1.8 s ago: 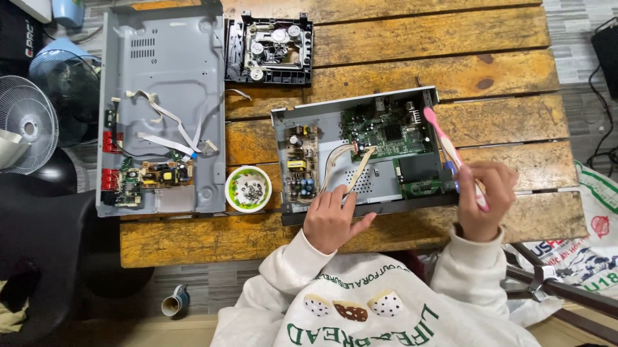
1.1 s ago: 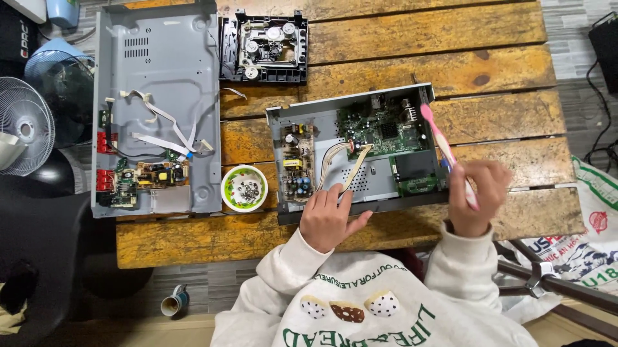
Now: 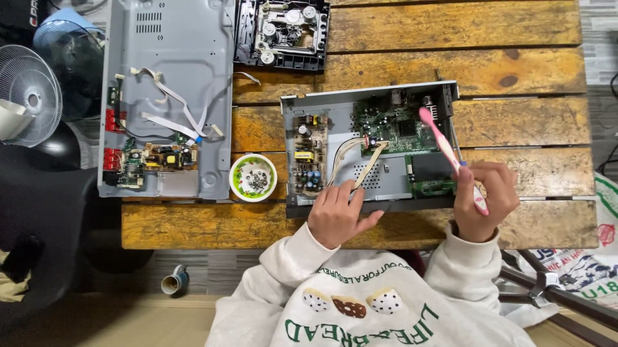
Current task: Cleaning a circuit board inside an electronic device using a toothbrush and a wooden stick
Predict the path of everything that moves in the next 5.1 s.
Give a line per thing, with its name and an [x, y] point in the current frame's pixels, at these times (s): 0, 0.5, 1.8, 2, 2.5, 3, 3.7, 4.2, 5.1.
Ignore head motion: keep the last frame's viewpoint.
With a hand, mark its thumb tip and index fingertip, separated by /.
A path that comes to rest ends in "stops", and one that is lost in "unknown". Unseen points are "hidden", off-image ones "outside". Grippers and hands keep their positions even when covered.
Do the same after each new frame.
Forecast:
pink and white toothbrush: [452, 158] [454, 141] [400, 163] [395, 155] [390, 162] [395, 159] [493, 188] [511, 191] [511, 189]
right hand: [465, 165]/[461, 178] [452, 155]/[460, 157] [401, 173]/[406, 177] [388, 171]/[397, 167] [389, 177]/[395, 176] [399, 168]/[394, 172] [527, 176]/[517, 191] [535, 176]/[531, 196] [534, 170]/[532, 189]

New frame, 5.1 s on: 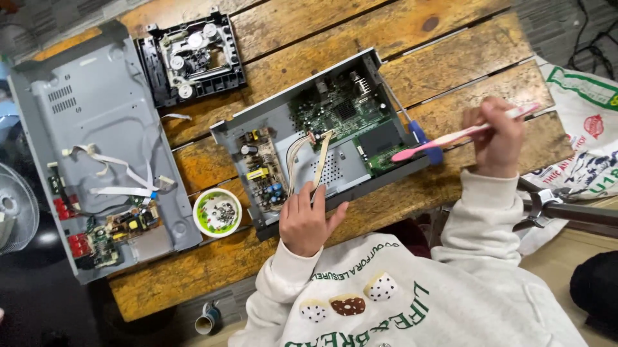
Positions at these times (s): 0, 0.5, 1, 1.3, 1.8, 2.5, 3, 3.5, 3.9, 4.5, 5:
pink and white toothbrush: [465, 133] [448, 136] [462, 133] [466, 129] [451, 135] [456, 139] [456, 140] [464, 140] [471, 144] [445, 134] [481, 123]
right hand: [480, 107]/[484, 126] [454, 110]/[468, 132] [470, 108]/[480, 129] [472, 105]/[482, 126] [462, 107]/[470, 132] [462, 119]/[480, 133] [462, 125]/[467, 130] [468, 127]/[472, 130] [483, 136]/[493, 143] [454, 112]/[464, 121] [507, 91]/[504, 111]

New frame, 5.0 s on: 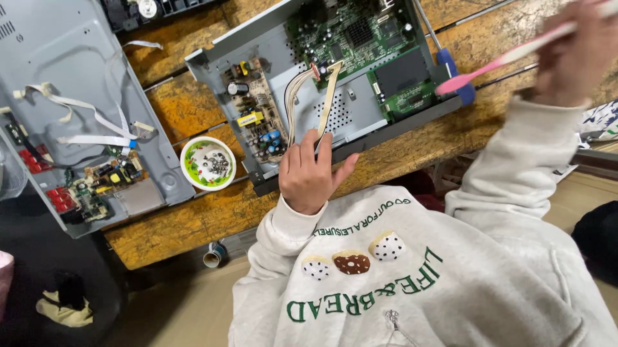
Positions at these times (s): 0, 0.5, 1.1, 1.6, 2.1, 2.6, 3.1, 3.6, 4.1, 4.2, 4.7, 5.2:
pink and white toothbrush: [526, 48] [519, 53] [481, 72] [466, 67] [565, 67] [451, 101] [444, 106] [449, 107] [449, 114] [450, 110] [485, 89] [462, 45]
right hand: [573, 1]/[560, 31] [562, 4]/[563, 20] [498, 43]/[513, 58] [504, 32]/[501, 52] outside/[589, 123] [385, 99]/[400, 94] [410, 102]/[397, 91] [413, 114]/[388, 92] [421, 112]/[396, 91] [447, 91]/[425, 72] [505, 72]/[491, 90] [518, 10]/[503, 29]

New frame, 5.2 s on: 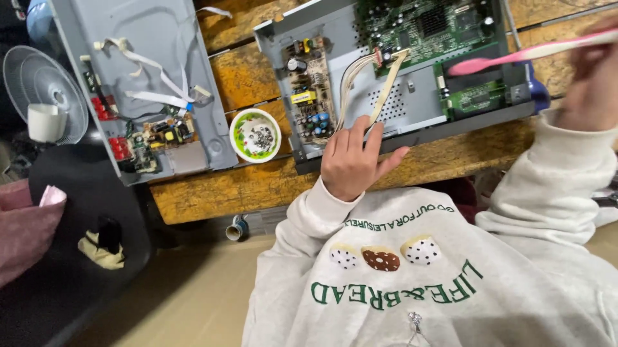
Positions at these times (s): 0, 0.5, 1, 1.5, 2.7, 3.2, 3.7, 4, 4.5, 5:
pink and white toothbrush: [541, 51] [543, 47] [573, 46] [541, 57] [583, 51] [573, 35] [535, 57] [537, 55] [592, 38] [540, 59]
right hand: outside/[595, 38] [609, 1]/[589, 36] outside/[610, 28] [604, 11]/[565, 44] outside outside outside/[593, 40] outside/[586, 43] outside [602, 23]/[588, 51]

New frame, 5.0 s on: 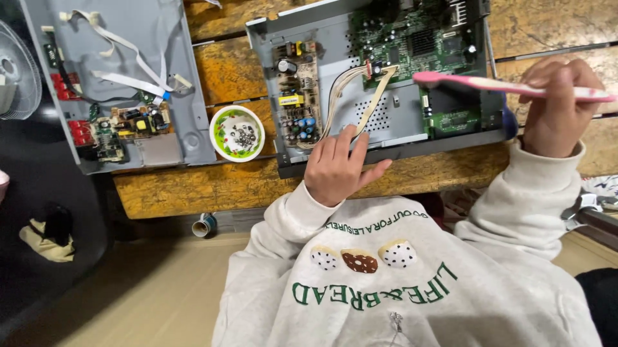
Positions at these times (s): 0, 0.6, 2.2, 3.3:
pink and white toothbrush: [514, 89] [540, 84] [550, 106] [537, 47]
right hand: [569, 64]/[554, 87] [605, 67]/[580, 91] [569, 72]/[554, 104] [561, 11]/[549, 37]

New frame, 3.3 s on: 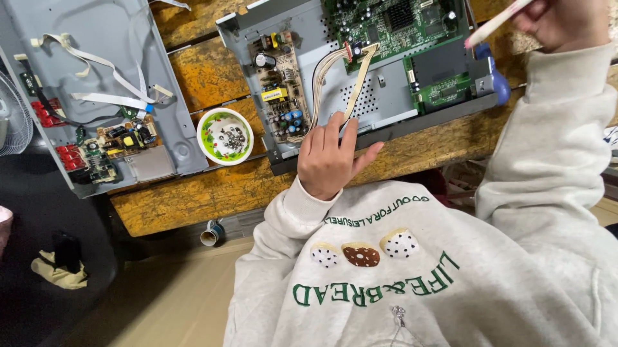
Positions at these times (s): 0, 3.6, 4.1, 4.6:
pink and white toothbrush: [517, 8] [472, 27] hidden hidden
left hand: [382, 144]/[353, 123] [386, 146]/[357, 123] [382, 166]/[368, 143] [359, 188]/[355, 192]

